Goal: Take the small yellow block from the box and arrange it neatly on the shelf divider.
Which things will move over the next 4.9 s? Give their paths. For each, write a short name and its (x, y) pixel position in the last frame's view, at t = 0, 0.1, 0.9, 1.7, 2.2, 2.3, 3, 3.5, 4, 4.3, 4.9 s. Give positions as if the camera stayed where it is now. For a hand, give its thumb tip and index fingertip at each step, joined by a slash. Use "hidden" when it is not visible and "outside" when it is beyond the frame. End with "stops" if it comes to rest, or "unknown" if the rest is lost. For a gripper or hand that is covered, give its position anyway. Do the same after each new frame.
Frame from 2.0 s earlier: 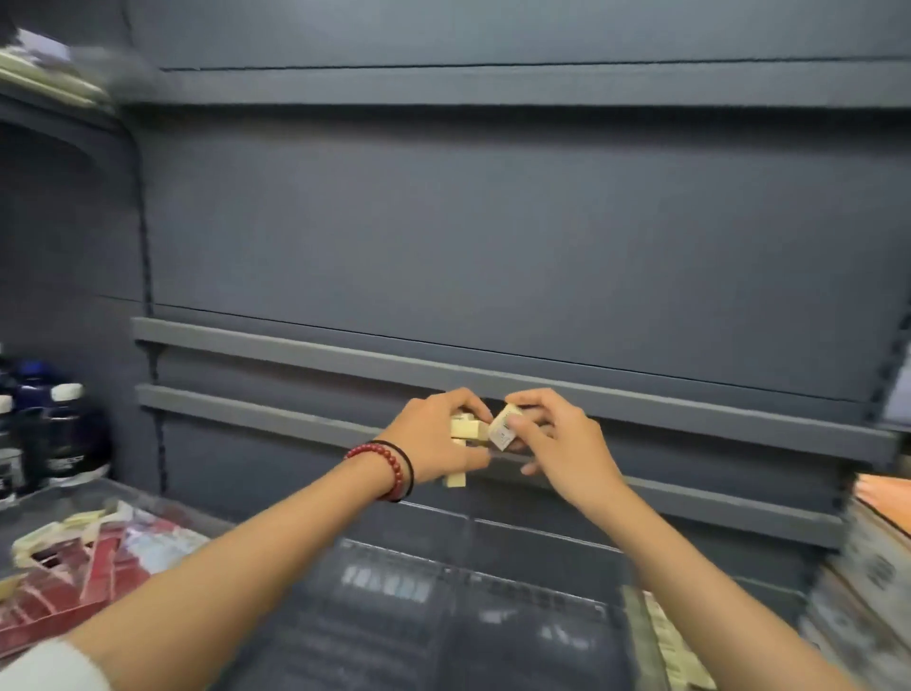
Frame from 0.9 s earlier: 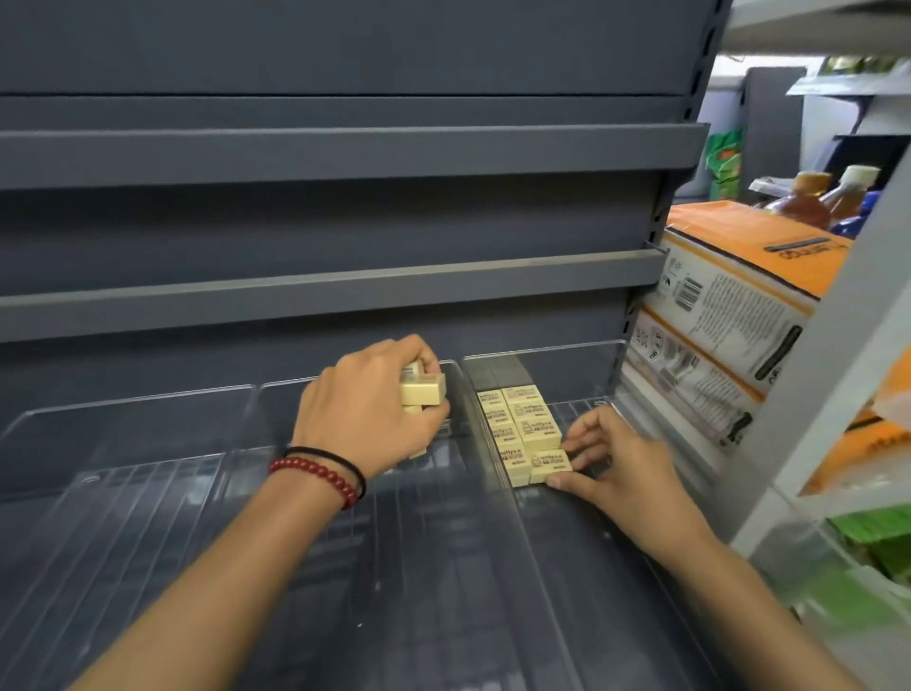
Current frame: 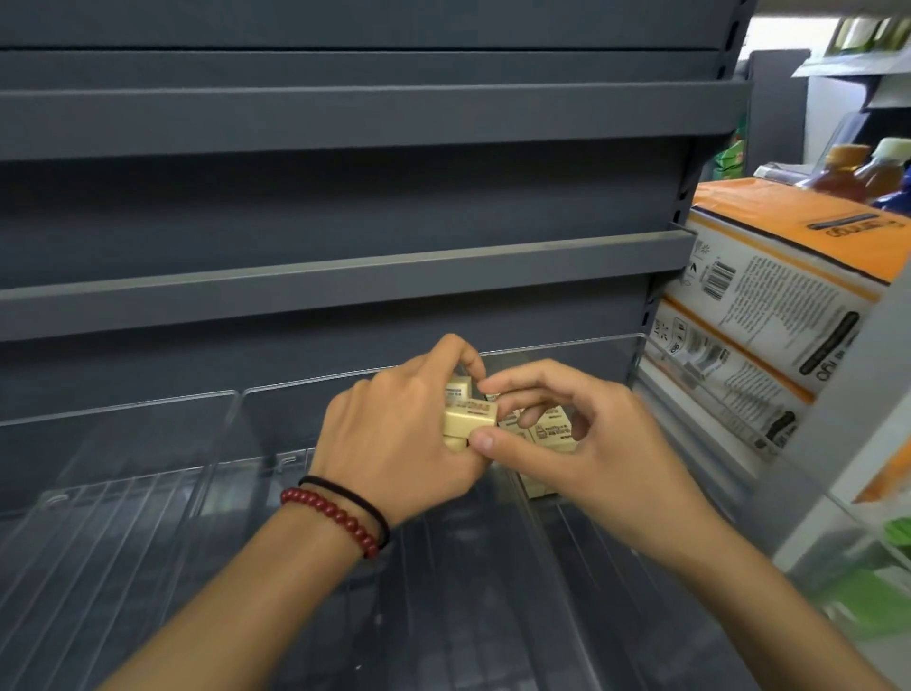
small yellow block: (470, 419) (480, 416) (567, 458) (575, 458) stops
small yellow block: hidden hidden hidden (485, 446) (535, 387) (538, 390) (550, 431) (569, 562) (550, 531) (556, 521) (559, 520)
small yellow block: hidden hidden hidden hidden (472, 582) (472, 582) (463, 544) (469, 523) (453, 489) (434, 406) (487, 394)
small yellow block: hidden hidden (441, 389) (452, 381) (440, 407) (436, 413) hidden hidden (432, 469) (406, 400) (445, 390)
small yellow block: hidden hidden hidden hidden (453, 500) (453, 500) (452, 494) (446, 492) (421, 491) (403, 427) (442, 427)
left hand: (491, 434)/(481, 376) (500, 435)/(484, 380) (473, 404)/(465, 389) (513, 370)/(483, 378) (520, 428)/(461, 410) (500, 411)/(456, 415) (466, 592)/(483, 491) (471, 563)/(480, 499) (458, 522)/(461, 475) (453, 436)/(434, 391) (508, 433)/(486, 371)
right hand: (475, 446)/(478, 395) (491, 450)/(483, 387) (580, 474)/(580, 440) (473, 470)/(473, 428) (553, 405)/(532, 387) (558, 406)/(537, 391) (561, 440)/(546, 425) (590, 600)/(577, 537) (550, 552)/(553, 529) (536, 550)/(547, 507) (543, 487)/(555, 459)

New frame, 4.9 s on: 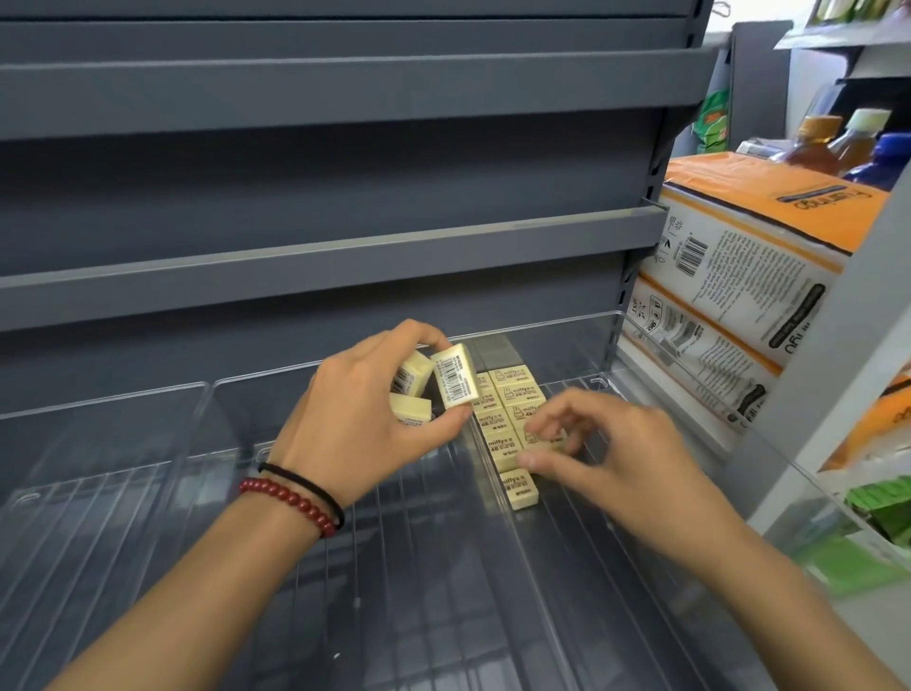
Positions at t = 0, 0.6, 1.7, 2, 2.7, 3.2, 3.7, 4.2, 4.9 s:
small yellow block: (454, 376) (537, 411) (517, 475) stops
small yellow block: (413, 373) (431, 374) (483, 381) (510, 408) (564, 451) (575, 492) (554, 470) (559, 481) (559, 481)
small yellow block: (410, 410) (420, 412) (412, 406) (425, 417) (405, 392) (431, 376) (439, 374) (493, 406) (556, 435)
left hand: (476, 414)/(454, 353) (458, 408)/(426, 349) (484, 407)/(462, 359) (501, 433)/(497, 375) (453, 359)/(423, 412) (470, 392)/(457, 358) (455, 397)/(468, 347) (502, 433)/(498, 381) (484, 387)/(473, 367)
right hand: (513, 466)/(525, 439) (517, 443)/(529, 401) (514, 447)/(513, 384) (517, 432)/(503, 385) (553, 455)/(529, 428) (571, 527)/(570, 474) (540, 498)/(575, 456) (528, 434)/(535, 360) (561, 450)/(556, 416)

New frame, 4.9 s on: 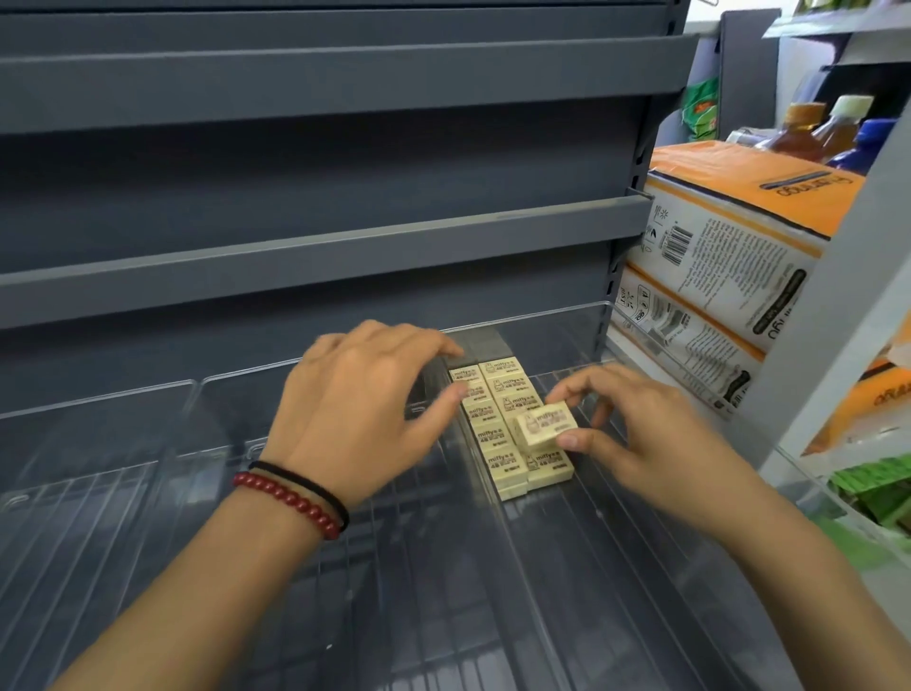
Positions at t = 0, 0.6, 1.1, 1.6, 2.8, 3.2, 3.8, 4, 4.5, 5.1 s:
small yellow block: (545, 425) (548, 454) (552, 458) hidden hidden hidden hidden hidden hidden hidden
left hand: (471, 379)/(461, 359) (423, 374)/(421, 365) (426, 399)/(427, 402) outside outside outside outside outside outside outside
right hand: (550, 439)/(545, 406) (552, 466)/(558, 424) (509, 408)/(517, 359) outside/(1, 394) outside outside outside outside outside outside

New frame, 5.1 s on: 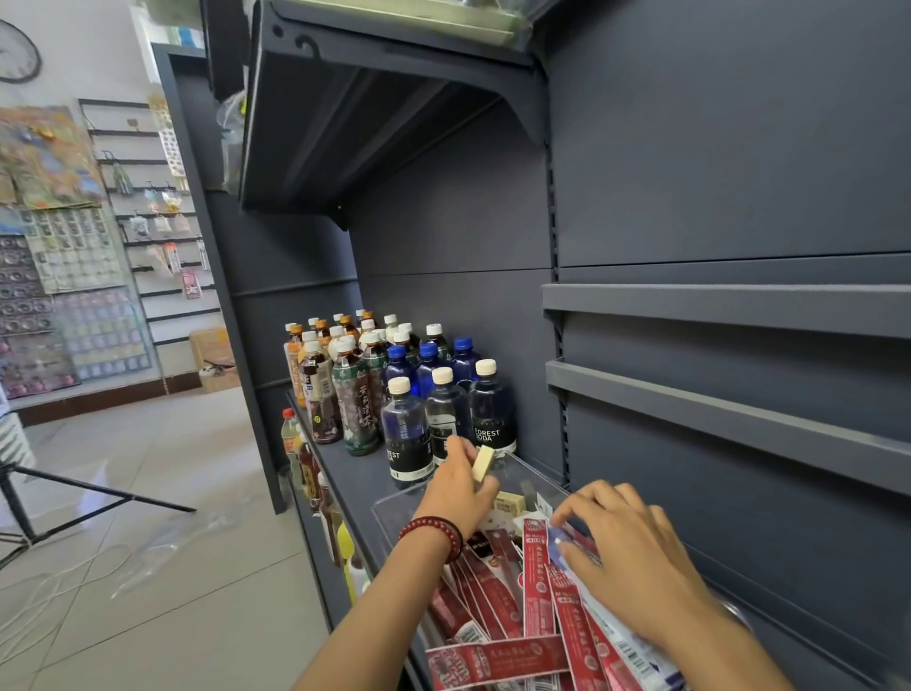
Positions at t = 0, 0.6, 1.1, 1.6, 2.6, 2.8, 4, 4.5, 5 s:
small yellow block: hidden hidden hidden hidden hidden hidden (497, 461) (867, 420) hidden
left hand: (488, 477)/(481, 462) (485, 489)/(474, 480) (492, 467)/(484, 452) (496, 501)/(514, 488) (540, 527)/(518, 496) (541, 527)/(517, 491) (513, 455)/(492, 445) (899, 438)/(824, 372) unknown
right hand: (548, 529)/(537, 506) (550, 528)/(538, 506) (550, 527)/(538, 506) (548, 530)/(537, 509) (541, 530)/(538, 507) (541, 530)/(538, 507) (554, 529)/(543, 507) (871, 468)/(825, 389) unknown

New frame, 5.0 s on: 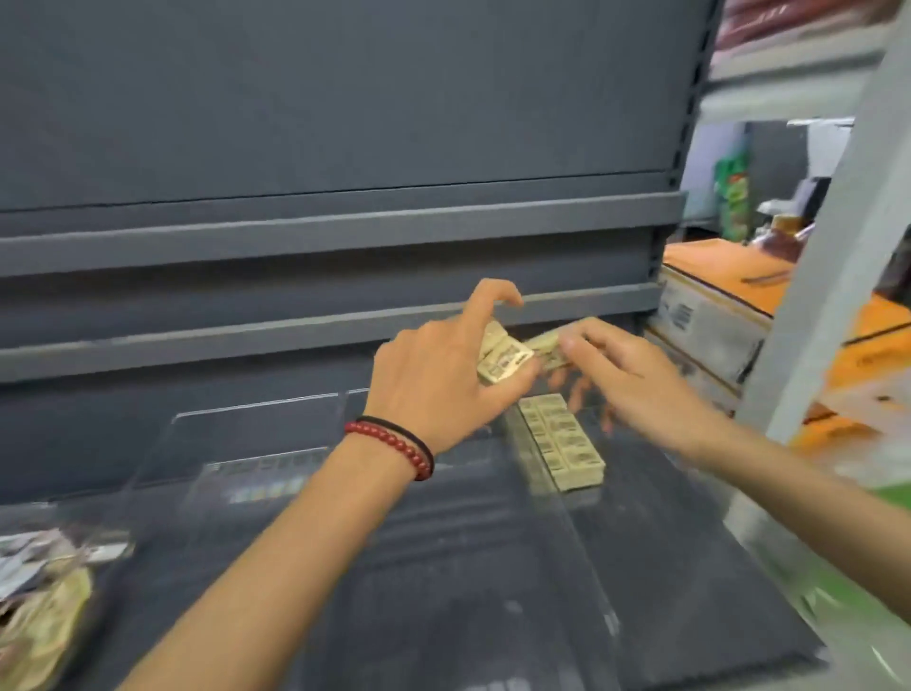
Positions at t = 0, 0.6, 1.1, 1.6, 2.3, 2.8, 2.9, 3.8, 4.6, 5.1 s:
small yellow block: (549, 346) (603, 449) (596, 480) (590, 517) (593, 507) (580, 507) (577, 499) (582, 489) stops
small yellow block: (503, 359) (577, 407) (526, 407) (521, 406) (529, 415) (531, 416) (532, 417) (584, 463) (578, 485) (575, 484)
small yellow block: hidden (572, 390) (517, 393) (512, 396) (520, 402) (521, 402) (523, 402) (546, 419) (551, 412) (570, 433)
left hand: (546, 356)/(520, 298) (608, 408)/(578, 379) (559, 406)/(529, 389) (550, 401)/(524, 388) (558, 413)/(531, 400) (561, 414)/(533, 401) (564, 415)/(536, 401) (572, 434)/(557, 410) (570, 408)/(551, 398) (597, 438)/(569, 404)
right hand: (562, 336)/(545, 354) (615, 434)/(597, 432) (600, 471)/(589, 451) (588, 519)/(566, 489) (594, 548)/(591, 524) (581, 524)/(575, 508) (577, 518)/(571, 504) (592, 458)/(583, 450) (579, 508)/(584, 476) (605, 439)/(587, 427)

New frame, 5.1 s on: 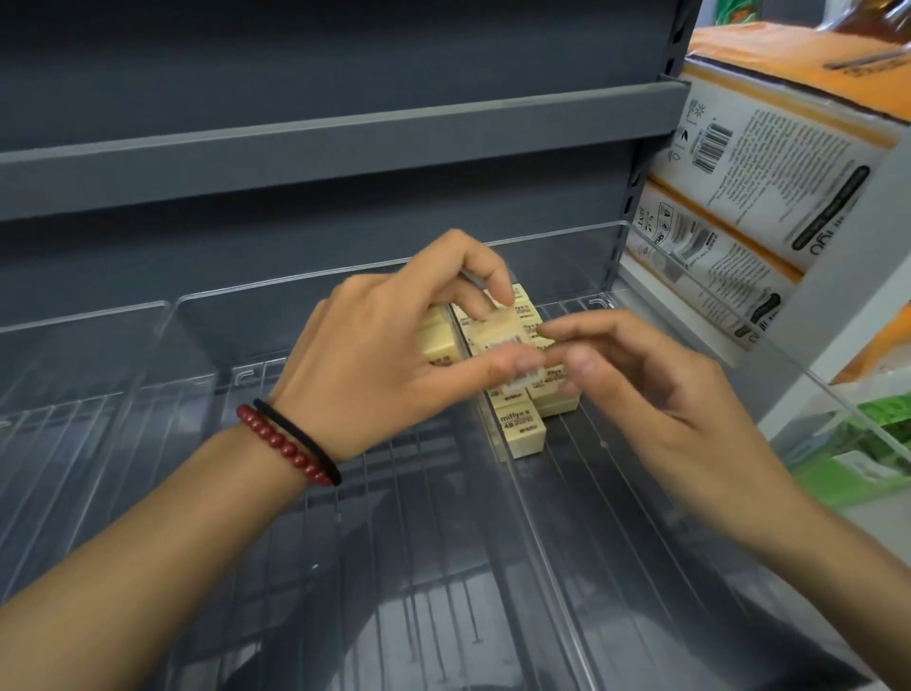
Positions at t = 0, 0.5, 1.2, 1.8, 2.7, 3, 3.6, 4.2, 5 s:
small yellow block: (504, 346) (552, 354) (577, 416) (568, 419) (577, 424) (577, 424) (577, 424) (577, 424) hidden
small yellow block: (437, 338) (444, 341) (425, 302) (447, 324) (560, 367) (581, 369) (574, 413) (568, 405) (568, 405)
small yellow block: hidden hidden (422, 268) (437, 300) (462, 354) (440, 295) (478, 298) (516, 328) (543, 483)
left hand: (554, 353)/(506, 290) (560, 392)/(522, 305) (469, 287)/(472, 255) (446, 250)/(439, 297) (550, 385)/(578, 309) (470, 320)/(489, 271) (499, 340)/(518, 271) (543, 348)/(503, 293) (460, 317)/(450, 307)
right hand: (569, 351)/(539, 330) (564, 369)/(551, 348) (586, 429)/(579, 401) (552, 440)/(583, 390) (565, 382)/(551, 291) (572, 398)/(546, 343) (550, 456)/(576, 389) (568, 385)/(575, 304) (559, 516)/(530, 470)

